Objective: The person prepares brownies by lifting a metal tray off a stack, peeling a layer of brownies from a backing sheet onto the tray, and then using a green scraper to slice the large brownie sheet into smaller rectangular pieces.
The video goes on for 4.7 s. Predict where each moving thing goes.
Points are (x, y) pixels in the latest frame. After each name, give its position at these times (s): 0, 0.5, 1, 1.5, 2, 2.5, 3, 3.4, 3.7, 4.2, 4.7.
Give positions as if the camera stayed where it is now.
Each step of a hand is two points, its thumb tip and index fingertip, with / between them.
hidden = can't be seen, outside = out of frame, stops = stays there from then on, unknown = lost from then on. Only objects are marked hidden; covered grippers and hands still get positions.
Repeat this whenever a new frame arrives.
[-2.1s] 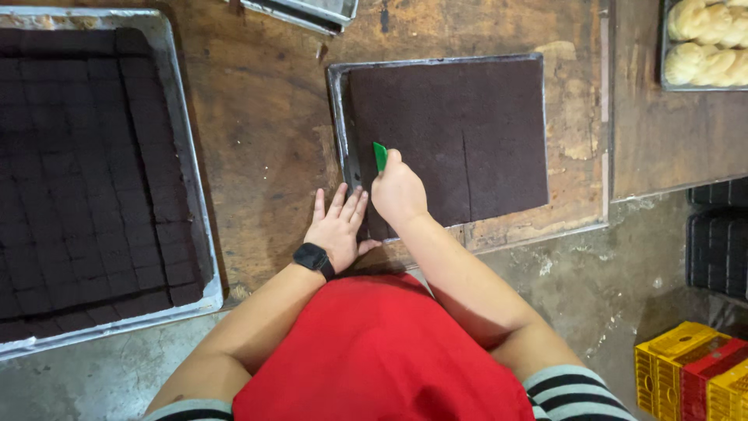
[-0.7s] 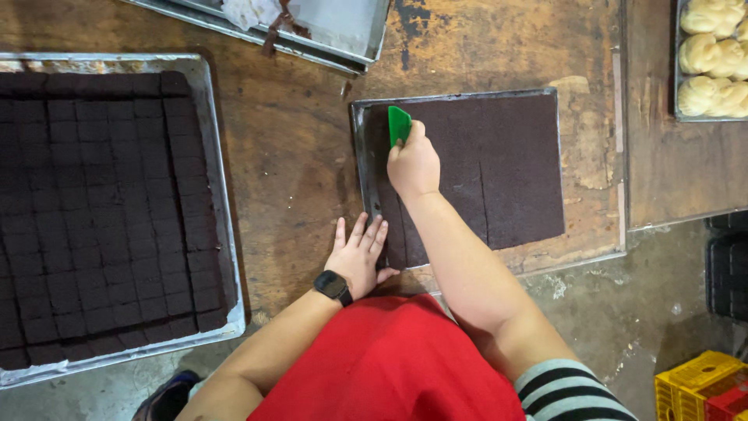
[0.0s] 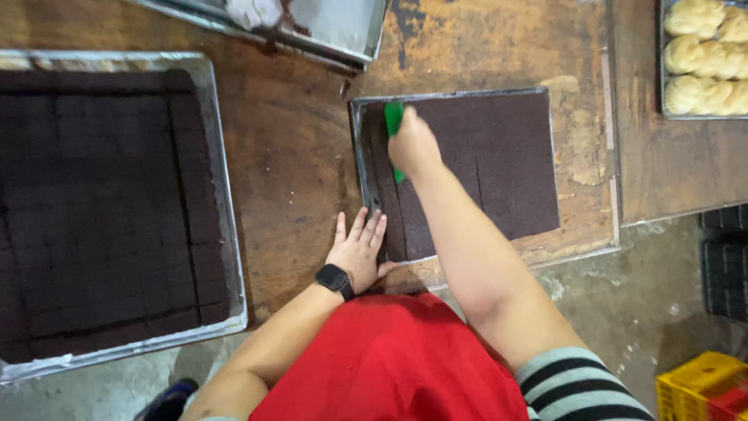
green plastic scraper: (395, 131) (485, 210) (569, 256) (554, 252) (515, 246) (473, 249) (454, 236) (453, 232) (450, 228) (532, 242) (469, 244)
left hand: (395, 265)/(380, 215) (396, 269)/(388, 219) (408, 267)/(394, 223) (409, 274)/(380, 226) (402, 271)/(373, 225) stops
right hand: (400, 134)/(405, 119) (491, 211)/(502, 197) (575, 256)/(581, 244) (562, 254)/(565, 240) (522, 247)/(527, 232) (482, 252)/(490, 237) (458, 248)/(466, 234) (457, 244)/(466, 231) (455, 242)/(462, 230) (538, 241)/(546, 231) (480, 247)/(488, 233)

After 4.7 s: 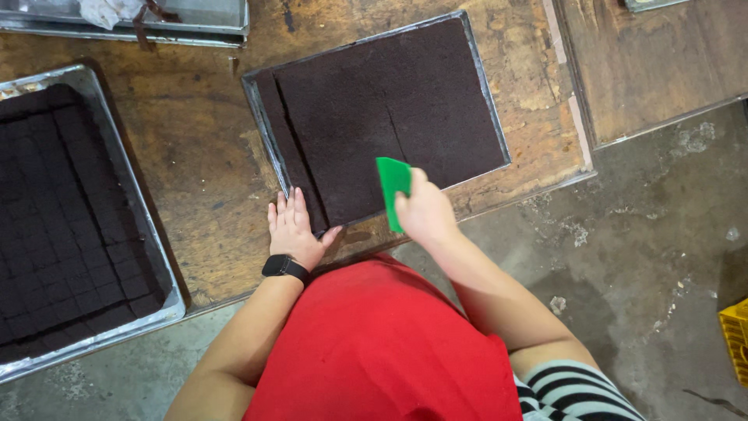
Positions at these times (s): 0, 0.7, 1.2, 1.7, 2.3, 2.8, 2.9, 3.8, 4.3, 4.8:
green plastic scraper: (394, 191) (369, 172) (365, 164) (368, 167) (395, 132) (403, 108) (404, 106) (397, 95) (388, 81) (387, 62)
right hand: (403, 191)/(415, 175) (375, 185)/(382, 170) (370, 177)/(376, 168) (372, 180)/(377, 166) (397, 141)/(409, 123) (407, 111)/(417, 94) (409, 109)/(419, 92) (400, 108)/(410, 94) (395, 94)/(400, 86) (390, 77)/(398, 65)

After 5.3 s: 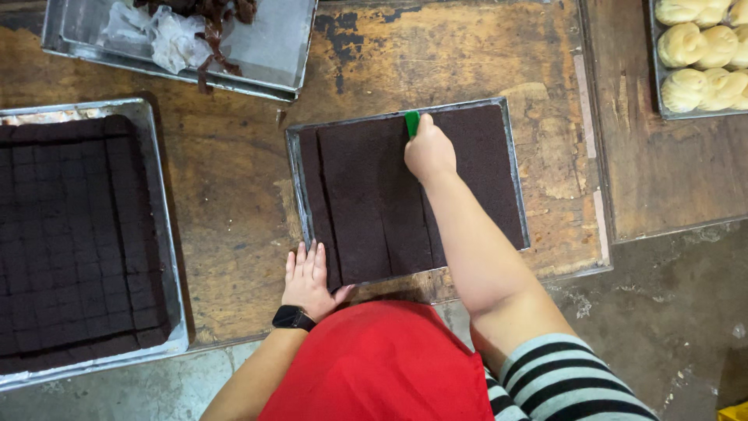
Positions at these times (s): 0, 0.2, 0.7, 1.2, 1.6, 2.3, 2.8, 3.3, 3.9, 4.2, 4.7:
green plastic scraper: (413, 126) (409, 128) (424, 192) (412, 247) (393, 252) (385, 228) (380, 194) (378, 187) (377, 142) (377, 137) (369, 148)
right hand: (416, 135)/(423, 128) (417, 140)/(419, 128) (427, 199)/(436, 190) (419, 246)/(434, 233) (395, 254)/(407, 243) (386, 239)/(394, 228) (382, 206)/(392, 195) (380, 198)/(387, 193) (377, 154)/(387, 141) (378, 147)/(387, 138) (377, 160)/(378, 151)

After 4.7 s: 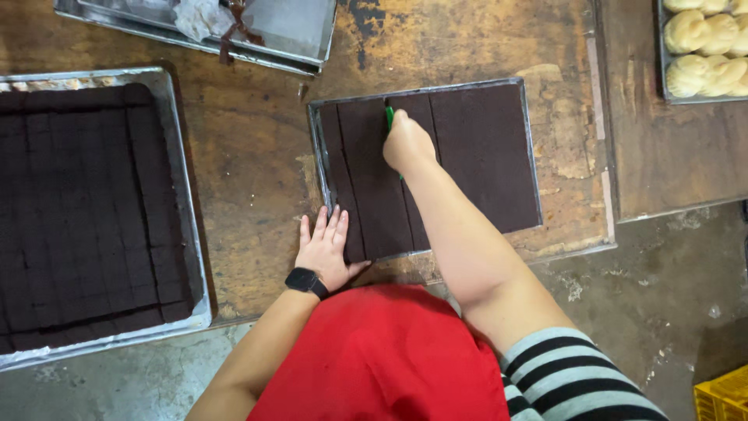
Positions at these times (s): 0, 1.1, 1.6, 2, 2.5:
green plastic scraper: (390, 120) (544, 304) (425, 249) (388, 236) (388, 225)
left hand: (367, 264)/(342, 211) (346, 159)/(319, 129) (374, 270)/(339, 204) (376, 268)/(356, 210) (378, 264)/(361, 209)
right hand: (399, 133)/(399, 125) (549, 301)/(552, 287) (431, 252)/(443, 232) (391, 238)/(404, 222) (391, 238)/(402, 222)

